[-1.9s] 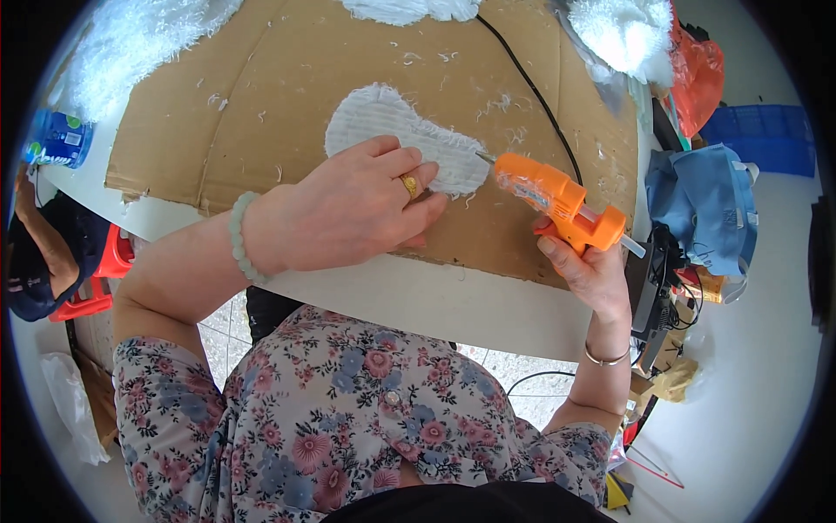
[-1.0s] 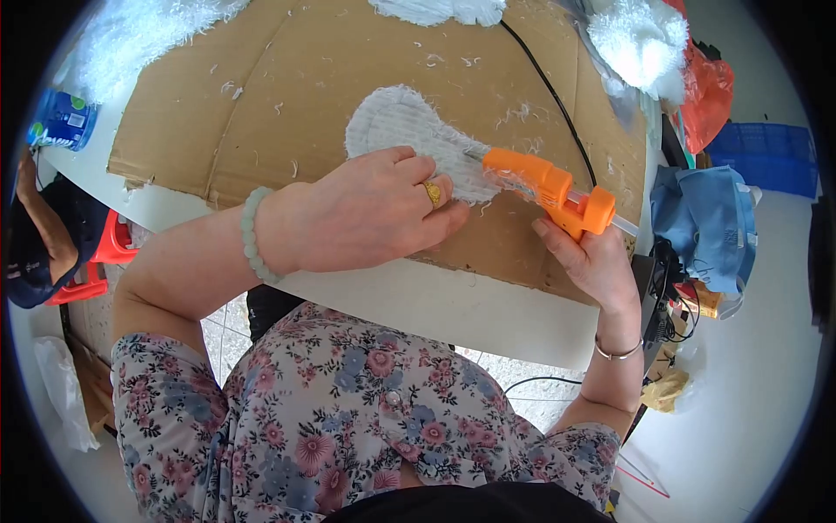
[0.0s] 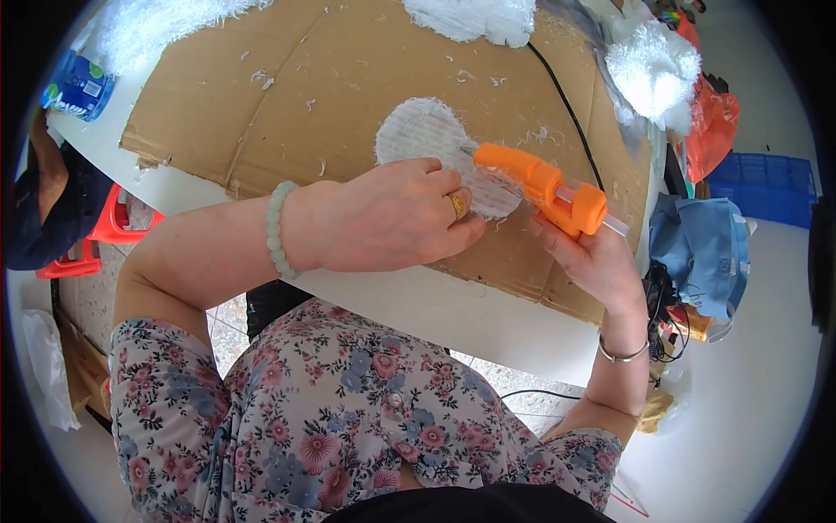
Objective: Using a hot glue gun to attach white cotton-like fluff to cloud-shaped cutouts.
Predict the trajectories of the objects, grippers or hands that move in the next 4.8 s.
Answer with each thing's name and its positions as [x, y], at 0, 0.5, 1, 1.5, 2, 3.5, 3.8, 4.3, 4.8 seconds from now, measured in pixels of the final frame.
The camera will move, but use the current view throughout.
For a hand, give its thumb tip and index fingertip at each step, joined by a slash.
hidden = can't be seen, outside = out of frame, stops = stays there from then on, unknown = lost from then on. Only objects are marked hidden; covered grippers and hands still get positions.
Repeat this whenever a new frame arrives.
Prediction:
orange hot glue gun: [545, 184] [530, 156] [518, 140] [502, 135] [553, 148] [542, 101] [524, 100] [542, 119] [526, 113]
left hand: [433, 244]/[465, 219] [433, 239]/[466, 219] [434, 239]/[462, 218] [433, 238]/[461, 219] [433, 240]/[462, 218] [433, 232]/[456, 202] [436, 227]/[457, 199] [442, 225]/[457, 201] [436, 229]/[458, 201]
right hand: [534, 227]/[547, 204] [521, 200]/[531, 171] [511, 182]/[524, 153] [503, 184]/[514, 153] [543, 197]/[556, 170] [519, 131]/[514, 109] [498, 135]/[495, 111] [517, 152]/[516, 125] [500, 152]/[500, 126]

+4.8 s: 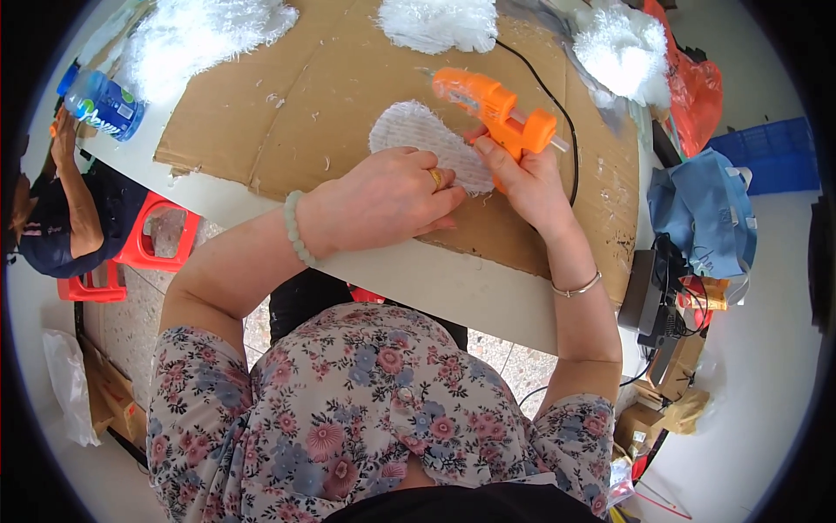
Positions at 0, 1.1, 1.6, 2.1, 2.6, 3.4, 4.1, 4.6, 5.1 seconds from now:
orange hot glue gun: [498, 107] [467, 94] [476, 96] [462, 74] [447, 62] [424, 86] [524, 82] [511, 87] [473, 82]
left hand: [435, 223]/[450, 193] [443, 227]/[449, 197] [444, 227]/[449, 200] [446, 227]/[447, 200] [449, 226]/[448, 200] [448, 225]/[446, 199] [435, 216]/[450, 187] [428, 203]/[442, 180] [338, 104]/[341, 92]
right hand: [481, 145]/[478, 124] [452, 133]/[449, 115] [460, 132]/[454, 113] [442, 113]/[441, 98] [428, 102]/[428, 87] [422, 119]/[418, 106] [504, 95]/[485, 91] [488, 107]/[474, 104] [454, 120]/[446, 107]

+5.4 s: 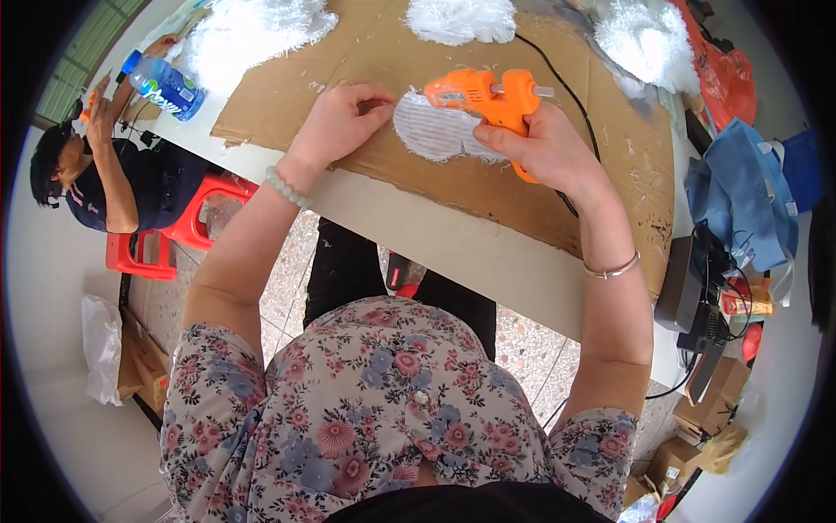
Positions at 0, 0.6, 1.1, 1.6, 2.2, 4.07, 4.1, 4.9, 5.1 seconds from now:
orange hot glue gun: [486, 97] [477, 103] [476, 105] [483, 109] [485, 105] [536, 71] [535, 72] [516, 80] [513, 80]
left hand: [388, 106]/[389, 96] [397, 107]/[396, 105] [397, 104]/[394, 107] [396, 104]/[395, 107] [402, 110]/[402, 111] [412, 111]/[414, 109] [414, 115]/[418, 112] [399, 96]/[396, 90] [409, 124]/[407, 120]
right hand: [480, 133]/[486, 129] [472, 138]/[487, 140] [473, 140]/[494, 147] [484, 145]/[502, 150] [484, 139]/[496, 140] [521, 88]/[508, 88] [522, 87]/[509, 86] [501, 96]/[491, 95] [499, 96]/[488, 99]

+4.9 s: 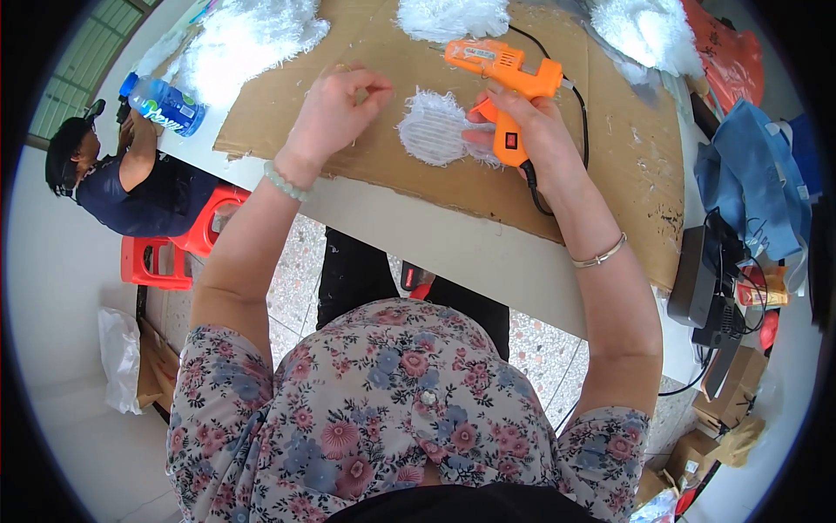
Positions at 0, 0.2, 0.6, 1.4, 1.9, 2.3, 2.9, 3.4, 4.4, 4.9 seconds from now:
orange hot glue gun: [508, 69] [505, 70] [577, 32] [579, 146] [587, 161] [572, 158] [566, 164] [558, 167] [518, 146] [572, 161]
left hand: [390, 95]/[387, 90] [402, 123]/[400, 119] [405, 123]/[406, 124] [432, 118]/[428, 119] [429, 127]/[428, 128] [427, 131]/[428, 134] [425, 124]/[445, 112] [426, 118]/[449, 104] [415, 116]/[443, 103] [420, 114]/[444, 103]
right hand: [493, 87]/[484, 87] [491, 87]/[481, 92] [556, 52]/[529, 47] [567, 189]/[568, 169] [576, 204]/[576, 194] [566, 199]/[567, 188] [562, 207]/[565, 195] [556, 210]/[560, 196] [516, 186]/[529, 179] [568, 201]/[576, 197]

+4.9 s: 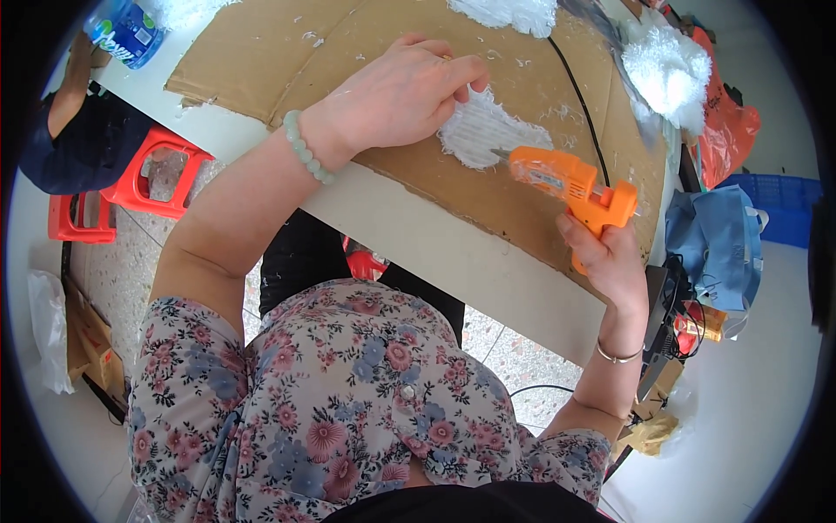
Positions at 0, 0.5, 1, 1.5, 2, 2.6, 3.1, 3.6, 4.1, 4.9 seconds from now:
orange hot glue gun: [577, 184] [574, 177] [559, 174] [617, 112] [577, 92] [558, 87] [557, 91] [560, 87] [557, 81] [559, 89]
white cloud-shaped fabric cutout: [494, 132] [494, 132] [494, 132] [494, 132] [492, 124] [474, 108] [489, 116] [474, 104] [469, 102] [478, 117]
left hand: [442, 87]/[472, 84] [440, 89]/[466, 85] [440, 87]/[466, 85] [444, 73]/[467, 77] [447, 165]/[465, 148] [436, 101]/[441, 92] [458, 125]/[469, 106] [406, 45]/[398, 39] [427, 97]/[425, 94] [475, 84]/[467, 77]
right hand: [562, 220]/[569, 216] [558, 214]/[568, 208] [552, 211]/[563, 197] [596, 123]/[575, 112] [556, 101]/[540, 89] [533, 100]/[517, 92] stops

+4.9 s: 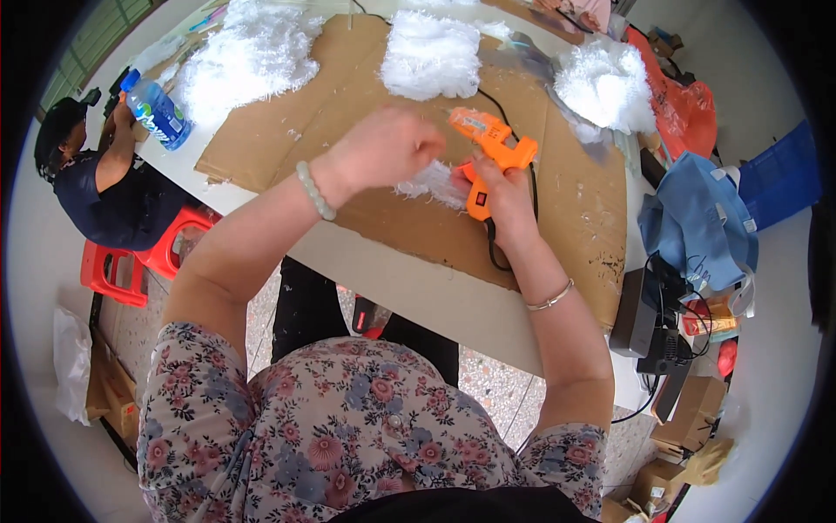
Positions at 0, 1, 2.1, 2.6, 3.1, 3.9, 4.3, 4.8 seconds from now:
orange hot glue gun: [495, 140] [492, 143] [496, 143] [498, 147] [498, 138] [497, 139] [501, 143] [603, 151]
white cloud-shaped fabric cutout: [432, 182] [434, 182] [437, 180] [437, 188] [430, 172] [437, 182] [450, 190] [451, 188]
left hand: [423, 155]/[417, 151] [413, 182]/[412, 176] [413, 179]/[413, 171] [411, 171]/[421, 165] [390, 134]/[397, 134] [427, 168]/[413, 164] [436, 188]/[434, 184] [433, 190]/[434, 190]
right hand: [473, 156]/[465, 155] [474, 157]/[467, 157] [481, 160]/[472, 158] [482, 164]/[472, 163] [481, 155]/[473, 152] [482, 154]/[472, 153] [487, 156]/[477, 157] [586, 177]/[568, 174]

